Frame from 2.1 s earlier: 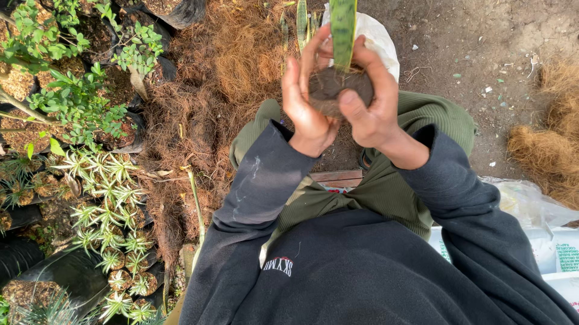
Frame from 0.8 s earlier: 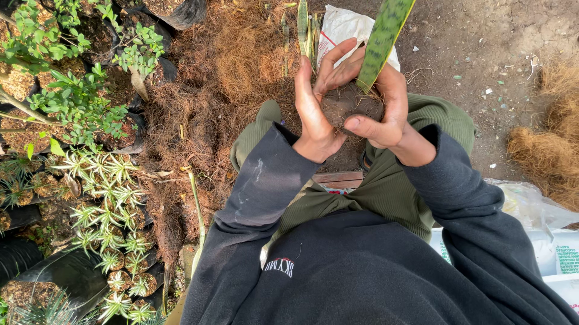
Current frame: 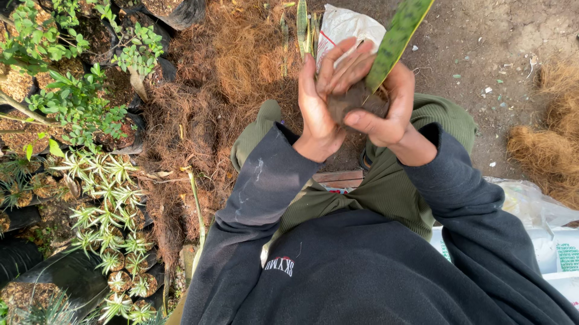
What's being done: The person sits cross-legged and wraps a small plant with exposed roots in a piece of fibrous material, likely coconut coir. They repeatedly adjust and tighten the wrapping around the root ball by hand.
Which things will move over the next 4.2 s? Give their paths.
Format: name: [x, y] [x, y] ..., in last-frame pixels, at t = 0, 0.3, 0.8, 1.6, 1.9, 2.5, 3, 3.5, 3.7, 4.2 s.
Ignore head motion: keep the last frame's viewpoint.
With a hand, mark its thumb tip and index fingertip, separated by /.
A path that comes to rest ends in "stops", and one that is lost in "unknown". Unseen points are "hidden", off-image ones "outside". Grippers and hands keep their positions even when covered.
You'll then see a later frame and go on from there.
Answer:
snake plant with soil root ball: [358, 104] [364, 81] [377, 74] [345, 78] [355, 78] [355, 85] [345, 85] [344, 88] [348, 89] [358, 93]
left hand: [302, 57]/[353, 37] [374, 98]/[343, 34] [379, 107]/[343, 35] [330, 87]/[342, 55] [325, 88]/[331, 49] [337, 94]/[343, 73] [335, 86]/[330, 76] [328, 95]/[339, 65] [334, 100]/[344, 68] [343, 104]/[363, 68]
right hand: [355, 115]/[356, 76] [404, 83]/[378, 30] [425, 48]/[385, 13] [405, 58]/[357, 26] [398, 82]/[354, 33] [395, 78]/[351, 51] [375, 74]/[358, 33] [374, 78]/[381, 26] [380, 83]/[396, 21] [381, 94]/[416, 28]

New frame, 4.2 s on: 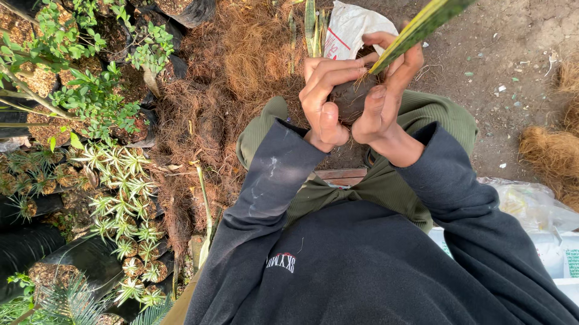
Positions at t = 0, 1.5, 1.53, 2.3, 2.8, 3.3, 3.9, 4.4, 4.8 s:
snake plant with soil root ball: [353, 94] [339, 85] [339, 86] [345, 99] [341, 97] [337, 100] [341, 106] [342, 99] [344, 80]
left hand: [337, 105]/[358, 68] [300, 81]/[310, 40] [302, 81]/[312, 42] [316, 94]/[334, 54] [301, 79]/[321, 51] [294, 67]/[332, 46] [301, 70]/[335, 52] [291, 70]/[327, 52] [306, 82]/[329, 44]
right hand: [376, 95]/[412, 28] [340, 93]/[385, 27] [344, 91]/[384, 26] [359, 77]/[380, 23] [339, 79]/[352, 43] [321, 108]/[338, 41] [324, 97]/[334, 68] [327, 98]/[342, 54] [352, 61]/[364, 29]

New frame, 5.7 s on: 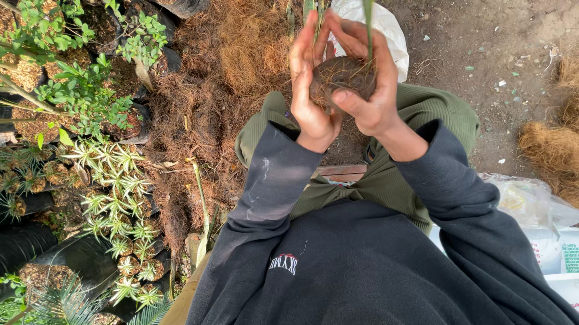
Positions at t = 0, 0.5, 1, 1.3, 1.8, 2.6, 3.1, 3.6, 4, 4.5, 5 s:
snake plant with soil root ball: [343, 82] [344, 74] [342, 77] [341, 74] [348, 73] [382, 56] [378, 63] [379, 65] [375, 61] [385, 59] [389, 63]
left hand: [304, 72]/[313, 29] [302, 59]/[324, 33] [296, 58]/[317, 27] [297, 52]/[324, 24] [307, 55]/[330, 28] [369, 82]/[349, 34] [372, 106]/[361, 51] [378, 104]/[360, 46] [370, 93]/[344, 43] [377, 107]/[359, 51] [368, 88]/[357, 59]
right hand: [336, 94]/[348, 22] [335, 74]/[336, 39] [331, 101]/[336, 45] [331, 98]/[341, 46] [333, 89]/[347, 43] [408, 50]/[400, 15] [397, 53]/[377, 31] [397, 42]/[368, 28] [388, 37]/[368, 23] [398, 38]/[393, 16] [394, 46]/[396, 23]

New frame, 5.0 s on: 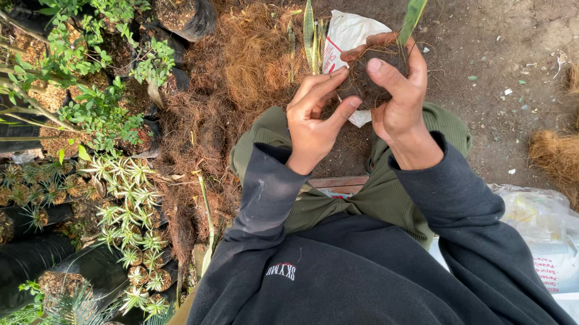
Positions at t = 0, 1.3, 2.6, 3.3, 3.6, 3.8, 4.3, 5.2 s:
snake plant with soil root ball: [373, 78] [355, 77] [349, 90] [359, 80] [358, 84] [345, 97] [325, 137] [327, 144]
left hand: [356, 102]/[343, 75] [343, 97]/[330, 68] [336, 109]/[327, 83] [347, 111]/[329, 74] [343, 129]/[321, 84] [278, 110]/[283, 68] [254, 105]/[280, 62] [271, 97]/[309, 68]
right hand: [373, 63]/[375, 41] [357, 61]/[360, 43] [354, 74]/[353, 56] [371, 60]/[357, 48] [376, 72]/[359, 54] [370, 90]/[343, 68] [325, 151]/[317, 124] [325, 144]/[311, 117]

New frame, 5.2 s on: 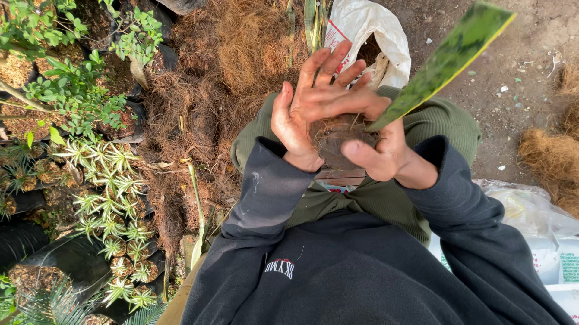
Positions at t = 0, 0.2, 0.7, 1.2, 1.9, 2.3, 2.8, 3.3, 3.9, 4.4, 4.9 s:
snake plant with soil root ball: [344, 140] [345, 146] [347, 145] [350, 124] [338, 115] [345, 88] [382, 59] [382, 60] [384, 61] [388, 69] [382, 67]
left hand: [282, 84]/[327, 54] [285, 83]/[328, 56] [289, 82]/[329, 58] [298, 77]/[330, 54] [296, 78]/[338, 61] [288, 71]/[326, 45] [375, 93]/[364, 73] [367, 91]/[348, 58] [357, 80]/[347, 50] [366, 95]/[359, 72] [369, 91]/[356, 63]
right hand: [347, 140]/[332, 109] [332, 154]/[323, 132] [348, 145]/[328, 129] [374, 105]/[350, 93] [330, 155]/[316, 87] [335, 110]/[338, 50] [400, 58]/[396, 16] [395, 48]/[398, 10] [388, 58]/[398, 11] [388, 69]/[396, 25] [380, 57]/[394, 25]

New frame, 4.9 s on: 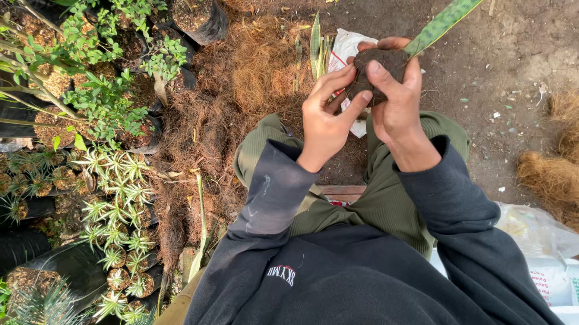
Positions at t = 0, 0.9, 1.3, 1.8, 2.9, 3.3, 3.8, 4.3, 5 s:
snake plant with soil root ball: [376, 76] [369, 82] [374, 78] [367, 84] [357, 100] [349, 107] [336, 113] [348, 92] [341, 103]
left hand: [366, 97]/[355, 74] [367, 103]/[349, 78] [370, 104]/[349, 73] [346, 103]/[338, 87] [356, 100]/[349, 70] [347, 103]/[335, 82] [301, 104]/[297, 57] [319, 67]/[330, 47] [302, 62]/[324, 40]
right hand: [374, 65]/[385, 43] [366, 70]/[372, 51] [366, 66]/[377, 49] [355, 85]/[370, 50] [391, 75]/[369, 50] [389, 79]/[368, 51] [326, 128]/[324, 89] [337, 101]/[334, 71] [366, 97]/[341, 84]

